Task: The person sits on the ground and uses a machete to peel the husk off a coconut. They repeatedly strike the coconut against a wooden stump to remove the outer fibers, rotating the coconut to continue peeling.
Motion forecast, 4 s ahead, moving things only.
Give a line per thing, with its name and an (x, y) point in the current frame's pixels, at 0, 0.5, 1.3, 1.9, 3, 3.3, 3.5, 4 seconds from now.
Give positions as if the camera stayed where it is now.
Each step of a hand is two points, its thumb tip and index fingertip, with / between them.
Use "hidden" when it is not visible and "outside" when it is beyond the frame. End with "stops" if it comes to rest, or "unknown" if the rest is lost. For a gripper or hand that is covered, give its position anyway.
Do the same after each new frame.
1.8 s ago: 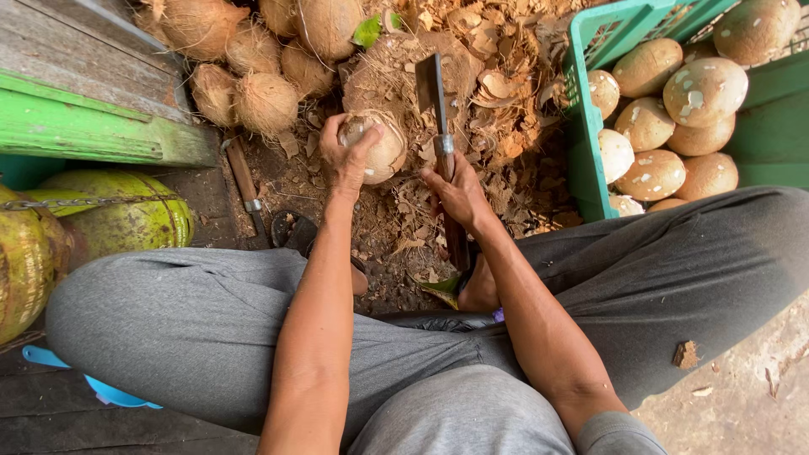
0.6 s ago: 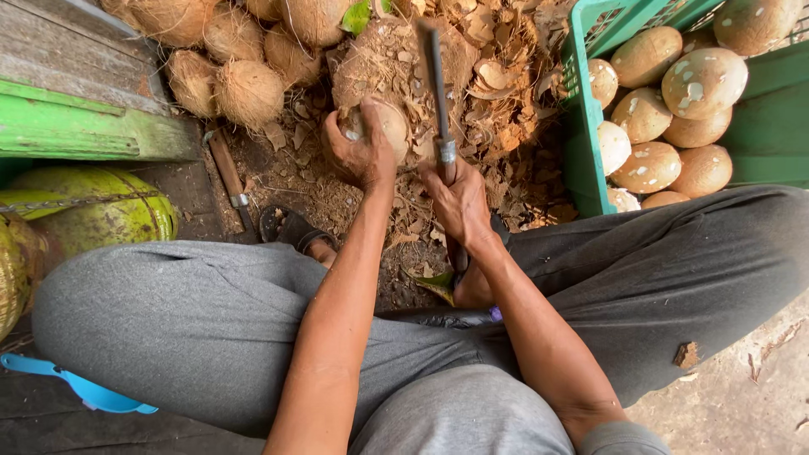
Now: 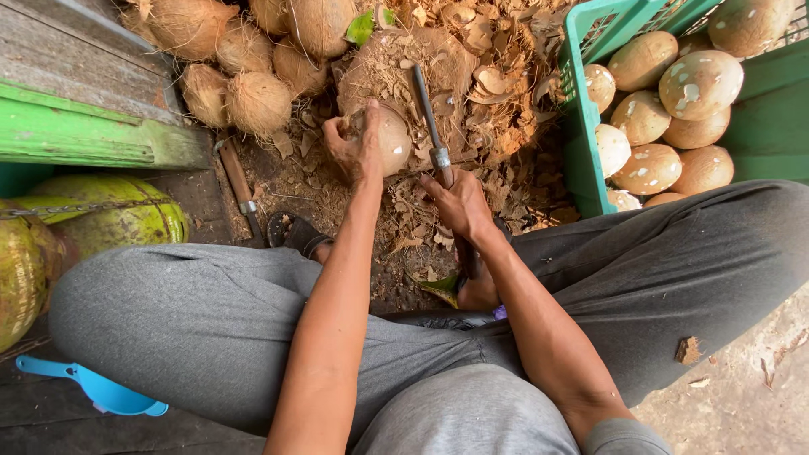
wooden-handled machete: (440, 158) (433, 173) (448, 159) (437, 160) (423, 174) (430, 161) (448, 161) (437, 157)
left hand: (372, 104)/(350, 120) (370, 112)/(347, 119) (362, 100)/(371, 110) (360, 98)/(368, 116) (356, 98)/(365, 113) (353, 103)/(353, 125) (355, 103)/(352, 131) (406, 141)/(367, 103)
right hand: (425, 176)/(438, 194) (423, 193)/(439, 207) (431, 177)/(447, 196) (416, 172)/(425, 190) (408, 186)/(422, 203) (413, 176)/(430, 193) (420, 170)/(429, 193) (421, 182)/(429, 197)

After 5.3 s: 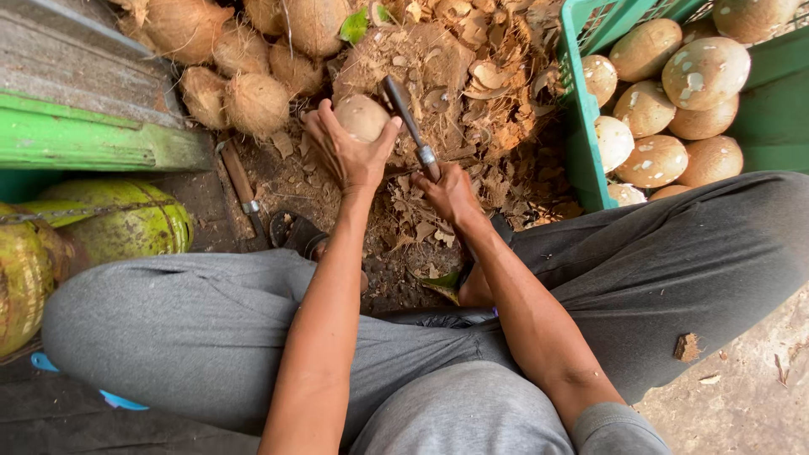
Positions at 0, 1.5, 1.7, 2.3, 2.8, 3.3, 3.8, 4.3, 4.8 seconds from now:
wooden-handled machete: (426, 155) (418, 167) (429, 156) (419, 168) (423, 169) (428, 162) (416, 176) stops
smooth peeled coconut: (358, 129) (357, 142) (358, 144) (356, 146) (363, 150) (355, 154) (357, 147) stops
left hand: (388, 125)/(331, 106) (352, 110)/(338, 125) (365, 117)/(342, 115) (342, 104)/(348, 111) (353, 106)/(353, 112) (353, 121)/(343, 120) (330, 110)/(340, 132) (330, 98)/(335, 108) (343, 106)/(356, 120)
right hand: (416, 181)/(427, 192) (400, 186)/(422, 200) (410, 181)/(427, 192) (402, 185)/(427, 200) (404, 183)/(419, 201) (412, 182)/(432, 199) (404, 192)/(417, 204) (403, 191)/(415, 206) (408, 188)/(421, 203)

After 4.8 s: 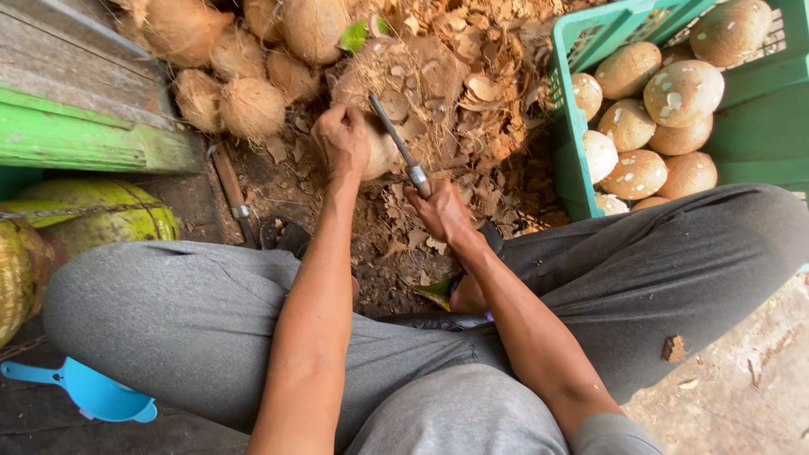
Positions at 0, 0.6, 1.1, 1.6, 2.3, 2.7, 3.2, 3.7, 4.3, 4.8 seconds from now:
wooden-handled machete: (416, 174) (429, 173) (422, 173) (424, 173) (414, 166) (411, 165) (430, 155) (544, 55) (536, 79) (537, 119)
smooth peeled coconut: (362, 144) (357, 152) (370, 96) (669, 149) (751, 159) stops
fibrous brown coconut: (252, 109) (252, 109) (252, 109) (252, 109) (262, 104) (266, 115) (280, 106) (291, 122) (392, 149) (391, 139)
left hand: (351, 106)/(363, 120) (356, 126)/(338, 128) (363, 75)/(345, 68) (690, 122)/(651, 112) (279, 98)/(245, 74) (293, 136)/(260, 90) (301, 100)/(242, 91) (303, 100)/(237, 109) (401, 149)/(354, 121) (371, 110)/(354, 114)
right hand: (411, 188)/(424, 204) (421, 194)/(433, 205) (422, 191)/(428, 202) (422, 192)/(433, 204) (411, 179)/(430, 195) (405, 173)/(418, 186) (425, 181)/(441, 193) (518, 76)/(520, 94) (511, 99)/(516, 119) (500, 142)/(502, 158)

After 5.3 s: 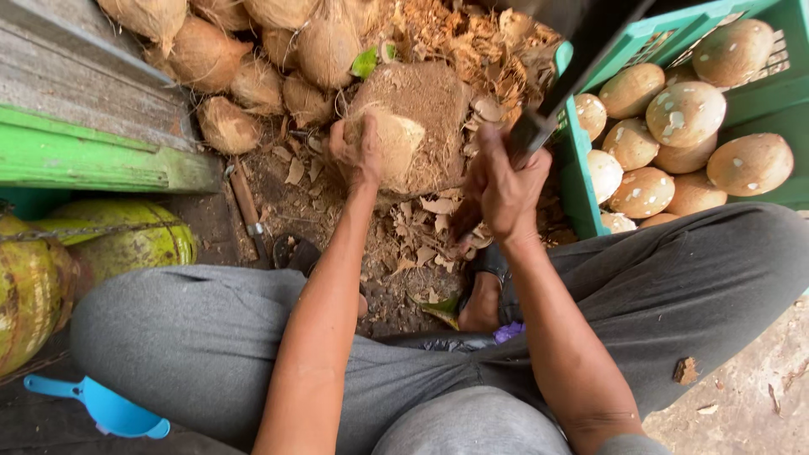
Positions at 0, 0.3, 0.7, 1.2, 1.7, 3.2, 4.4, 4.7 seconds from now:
wooden-handled machete: (531, 130) (456, 157) (428, 184) (434, 181) (436, 175) (427, 178) (446, 168) (541, 81)
left hand: (368, 117)/(354, 125) (367, 119)/(356, 124) (376, 130)/(350, 123) (351, 109)/(351, 120) (369, 115)/(363, 123) (389, 152)/(347, 115) (388, 129)/(367, 108) (391, 140)/(367, 112)
right hand: (483, 147)/(484, 173) (437, 178)/(449, 196) (409, 196)/(422, 213) (416, 195)/(433, 214) (418, 197)/(429, 211) (412, 202)/(426, 217) (421, 182)/(432, 188) (485, 124)/(492, 155)

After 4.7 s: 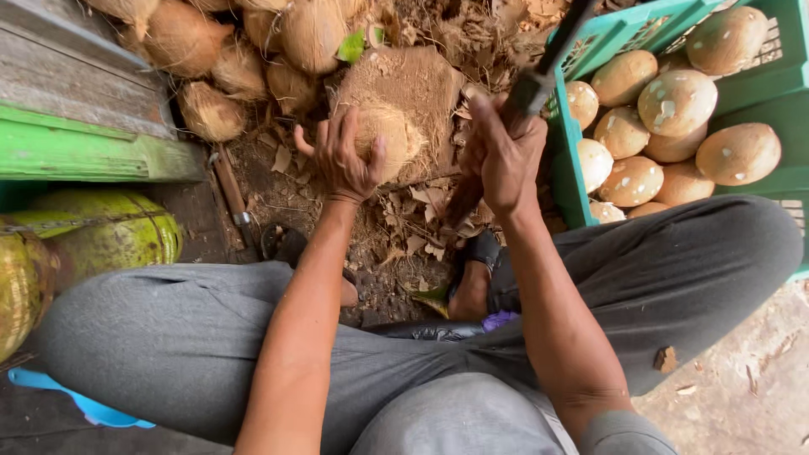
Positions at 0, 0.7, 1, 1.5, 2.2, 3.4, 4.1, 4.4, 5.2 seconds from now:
wooden-handled machete: (531, 91) (430, 184) (486, 118) (440, 148) (460, 147) (424, 65) (396, 178) (400, 177) (425, 135)
fibrous brown coconut: (377, 142) (372, 158) (375, 157) (373, 139) (359, 145) (317, 166) (336, 163) (354, 152) (349, 158)
left hand: (380, 148)/(357, 119) (375, 157)/(355, 128) (377, 162)/(355, 133) (365, 125)/(345, 121) (355, 109)/(336, 121) (289, 156)/(287, 159) (355, 152)/(297, 142) (378, 150)/(333, 131) (371, 164)/(330, 124)
right hand: (475, 134)/(482, 164) (415, 193)/(427, 205) (444, 147)/(449, 175) (422, 169)/(438, 189) (426, 157)/(435, 183) (419, 88)/(430, 107) (394, 191)/(406, 206) (396, 194)/(407, 210) (431, 162)/(439, 131)

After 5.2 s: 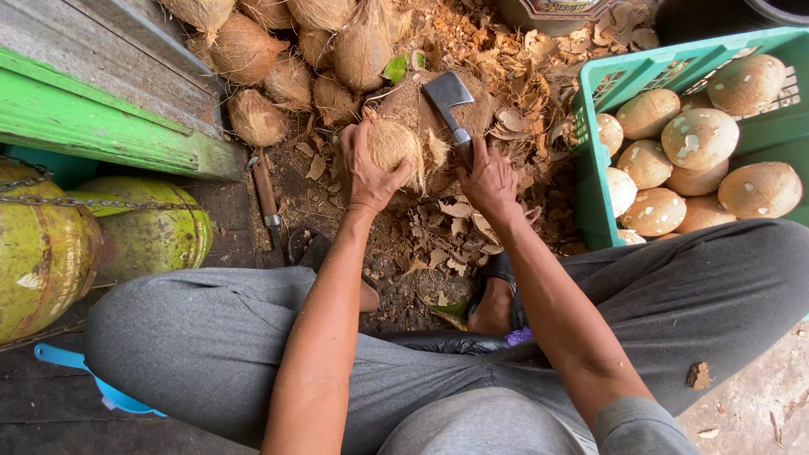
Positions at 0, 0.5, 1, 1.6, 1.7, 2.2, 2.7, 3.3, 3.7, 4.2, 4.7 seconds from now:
wooden-handled machete: (461, 136) (454, 136) (454, 136) (482, 126) (498, 121) (453, 186) (449, 200) (459, 132) stops
fibrous brown coconut: (386, 154) (380, 152) (388, 167) (401, 160) (394, 165) (394, 161) (386, 172) (391, 158) stops
left hand: (406, 162)/(371, 121) (395, 157)/(364, 121) (413, 159)/(374, 129) (422, 160)/(383, 120) (399, 136)/(372, 126) (380, 128)/(379, 127) stops
right hand: (461, 167)/(472, 138) (423, 176)/(415, 144) unknown

